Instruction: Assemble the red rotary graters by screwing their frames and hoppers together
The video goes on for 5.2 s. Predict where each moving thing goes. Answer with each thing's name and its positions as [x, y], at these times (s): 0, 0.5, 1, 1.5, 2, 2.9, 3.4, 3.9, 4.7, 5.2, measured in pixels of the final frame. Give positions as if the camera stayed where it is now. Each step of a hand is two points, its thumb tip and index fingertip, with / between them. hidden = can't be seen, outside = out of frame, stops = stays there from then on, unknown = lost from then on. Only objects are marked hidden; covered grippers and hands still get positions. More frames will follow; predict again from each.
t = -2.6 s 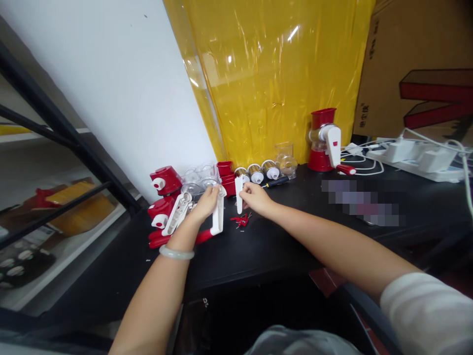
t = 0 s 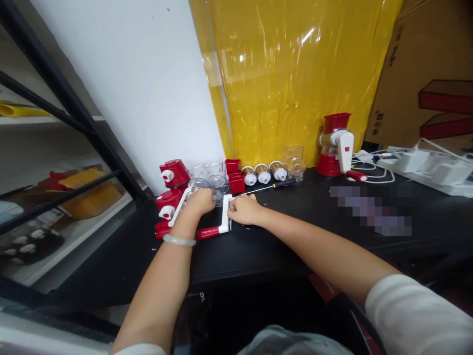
small clear plastic frame: [219, 199] [219, 199] [219, 199] [211, 211] [211, 214] stops
left hand: [214, 201]/[216, 194] [212, 196]/[213, 196] [205, 182]/[208, 179] [213, 201]/[213, 205] [217, 208]/[218, 203] [208, 208]/[213, 200] [208, 208]/[213, 198] [211, 204]/[212, 197] [209, 209]/[213, 200] [209, 209]/[212, 200]

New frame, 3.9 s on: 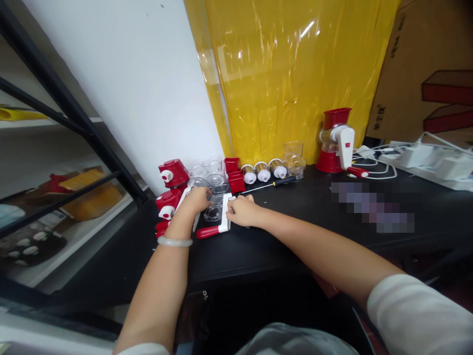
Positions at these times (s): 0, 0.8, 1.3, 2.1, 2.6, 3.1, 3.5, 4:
left hand: [211, 204]/[211, 196] [209, 208]/[212, 200] [208, 208]/[212, 200] [210, 203]/[210, 200] [210, 209]/[210, 207] unknown

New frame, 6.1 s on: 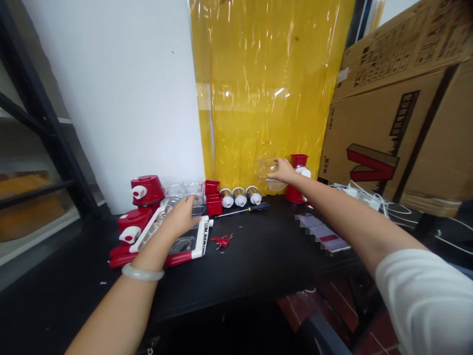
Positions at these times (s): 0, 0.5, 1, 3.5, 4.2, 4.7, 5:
clear plastic grater hopper: [271, 173] [225, 198] [209, 187] [211, 198] stops
black and yellow screwdriver: [249, 209] [249, 209] [250, 209] [274, 188] [271, 190] [268, 189] [265, 189]
left hand: [199, 216]/[198, 200] [220, 212]/[221, 191] [204, 200]/[189, 186] [197, 209]/[197, 190] [201, 211]/[200, 192] [200, 211]/[201, 193] [197, 210]/[198, 193]
right hand: [267, 177]/[274, 162] [222, 202]/[212, 198] [259, 199]/[261, 196] [288, 177]/[283, 182] [287, 182]/[288, 186] [284, 179]/[284, 184] [280, 177]/[282, 186]

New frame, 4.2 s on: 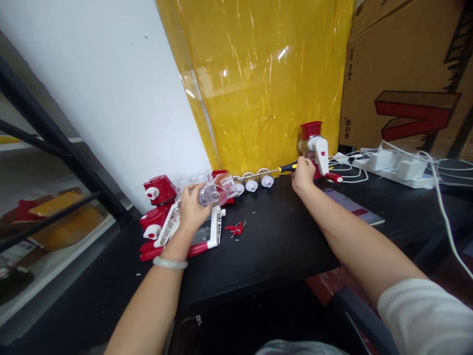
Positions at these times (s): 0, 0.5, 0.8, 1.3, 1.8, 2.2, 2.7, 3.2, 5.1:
black and yellow screwdriver: [279, 170] [275, 169] [272, 169] [270, 170] stops
left hand: [210, 202]/[205, 184] [209, 203]/[207, 185] [206, 202]/[204, 185] [205, 203]/[203, 186] stops
right hand: [298, 157]/[299, 161] [293, 155]/[294, 160] [288, 154]/[292, 163] [283, 157]/[288, 161] [281, 155]/[283, 164] [279, 160]/[282, 162] [284, 153]/[283, 164] [288, 159]/[287, 162] [280, 161]/[286, 165]

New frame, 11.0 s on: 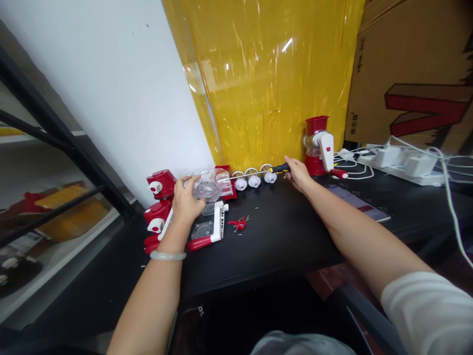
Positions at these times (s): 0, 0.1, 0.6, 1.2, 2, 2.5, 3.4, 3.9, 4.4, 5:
right hand: [283, 155]/[288, 163] [282, 159]/[288, 162] [285, 157]/[289, 162] [286, 159]/[288, 160] [288, 163]/[288, 166] [287, 161]/[289, 164] [288, 153]/[290, 157] [287, 155]/[289, 156] [285, 156]/[287, 160] [287, 159]/[288, 161]

